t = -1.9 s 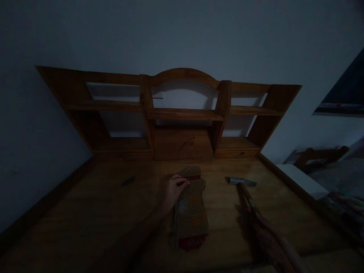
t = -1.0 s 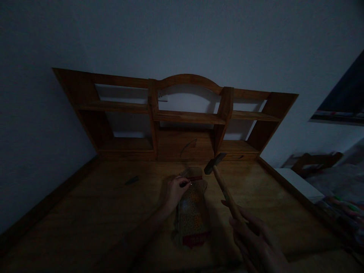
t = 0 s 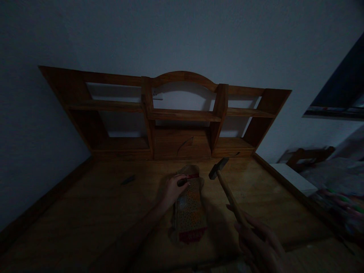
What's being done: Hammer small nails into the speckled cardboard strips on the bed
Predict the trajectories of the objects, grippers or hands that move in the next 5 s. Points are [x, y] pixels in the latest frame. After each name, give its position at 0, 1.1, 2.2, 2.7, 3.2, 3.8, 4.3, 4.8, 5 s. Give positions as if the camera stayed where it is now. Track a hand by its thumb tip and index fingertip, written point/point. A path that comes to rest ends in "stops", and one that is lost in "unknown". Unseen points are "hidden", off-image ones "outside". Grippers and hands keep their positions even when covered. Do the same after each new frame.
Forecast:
wooden-handled hammer: [232, 200] [220, 200] [206, 202] [205, 202] [205, 201] [204, 203] stops
right hand: [238, 221]/[232, 207] [225, 214]/[219, 204] [208, 213]/[207, 206] [207, 213]/[205, 205] [206, 214]/[208, 206] [206, 214]/[205, 207] [205, 214]/[206, 206] [205, 215]/[206, 206] [206, 216]/[208, 208]

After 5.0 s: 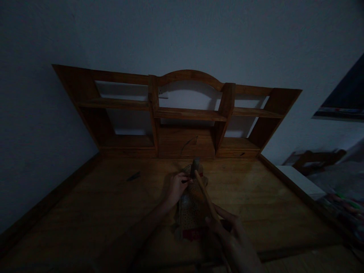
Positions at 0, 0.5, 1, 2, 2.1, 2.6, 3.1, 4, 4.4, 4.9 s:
wooden-handled hammer: [210, 203] [209, 203] [210, 202] [211, 202] [213, 201] [217, 200] [215, 199] [208, 196] stops
right hand: [212, 215]/[213, 207] [212, 217]/[211, 208] [213, 216]/[212, 208] [213, 212]/[211, 205] [215, 212]/[211, 204] [218, 209]/[215, 201] [216, 208]/[214, 199] [207, 203]/[206, 195] stops

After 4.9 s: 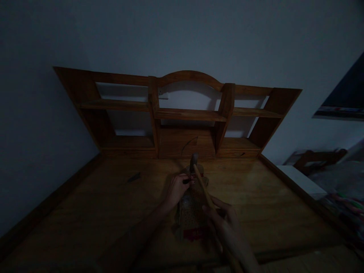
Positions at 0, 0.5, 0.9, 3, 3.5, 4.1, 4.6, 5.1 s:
wooden-handled hammer: [208, 198] [210, 199] [220, 201] [251, 207] [255, 208] [260, 212] [254, 205] [253, 204]
small metal nail: [192, 181] [192, 180] [193, 179] hidden hidden hidden [124, 175] [124, 175]
small metal nail: hidden hidden hidden hidden hidden [159, 156] [189, 178] [191, 182]
right hand: [206, 204]/[205, 197] [211, 207]/[210, 199] [221, 210]/[218, 202] [252, 215]/[243, 201] [254, 215]/[245, 204] [253, 220]/[252, 211] [253, 213]/[247, 203] [248, 216]/[245, 204]

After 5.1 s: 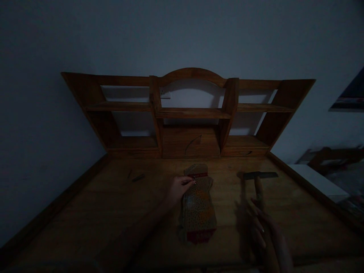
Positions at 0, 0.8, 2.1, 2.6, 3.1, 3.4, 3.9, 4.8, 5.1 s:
wooden-handled hammer: [262, 206] [260, 205] [213, 207] [211, 209] [210, 210] [208, 212] [209, 212] [206, 209] [205, 211]
right hand: [255, 218]/[252, 205] [259, 213]/[251, 209] [216, 254]/[211, 232] [209, 249]/[210, 231] [207, 251]/[208, 234] [211, 234]/[212, 218] [214, 229]/[214, 218] [210, 236]/[213, 218] [209, 233]/[212, 218]

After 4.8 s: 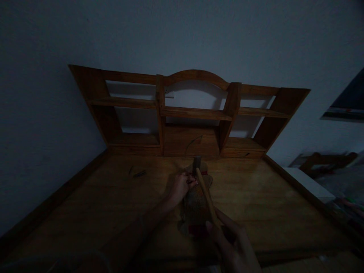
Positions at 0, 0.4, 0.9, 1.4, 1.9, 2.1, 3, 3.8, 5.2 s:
wooden-handled hammer: [209, 203] [208, 205] [217, 199] [226, 203] [236, 202] [236, 202] [218, 195] [211, 196] [211, 196]
small metal nail: [195, 182] [194, 182] [195, 183] [192, 174] [197, 173] [196, 173] [194, 173] hidden [194, 174]
left hand: [195, 183]/[196, 182] [194, 183]/[196, 183] [197, 182]/[196, 182] [191, 175]/[193, 173] [197, 173]/[199, 172] [195, 173]/[198, 173] [194, 174]/[195, 172] unknown
right hand: [214, 227]/[215, 212] [212, 225]/[214, 212] [217, 238]/[215, 223] [233, 242]/[227, 225] [239, 240]/[236, 224] [237, 236]/[235, 221] [218, 197]/[214, 191] [209, 199]/[208, 193] [211, 201]/[211, 194]

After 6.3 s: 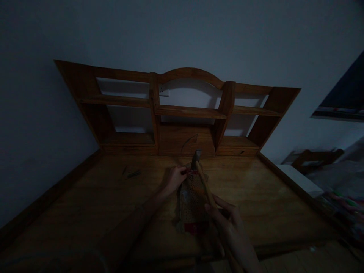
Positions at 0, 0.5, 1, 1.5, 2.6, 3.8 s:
wooden-handled hammer: [210, 195] [210, 195] [210, 196] [213, 201] [211, 200] [210, 203]
right hand: [210, 202]/[210, 196] [210, 203]/[210, 197] [211, 204]/[211, 197] [217, 211]/[215, 204] [212, 207]/[211, 201] [210, 211]/[210, 205]

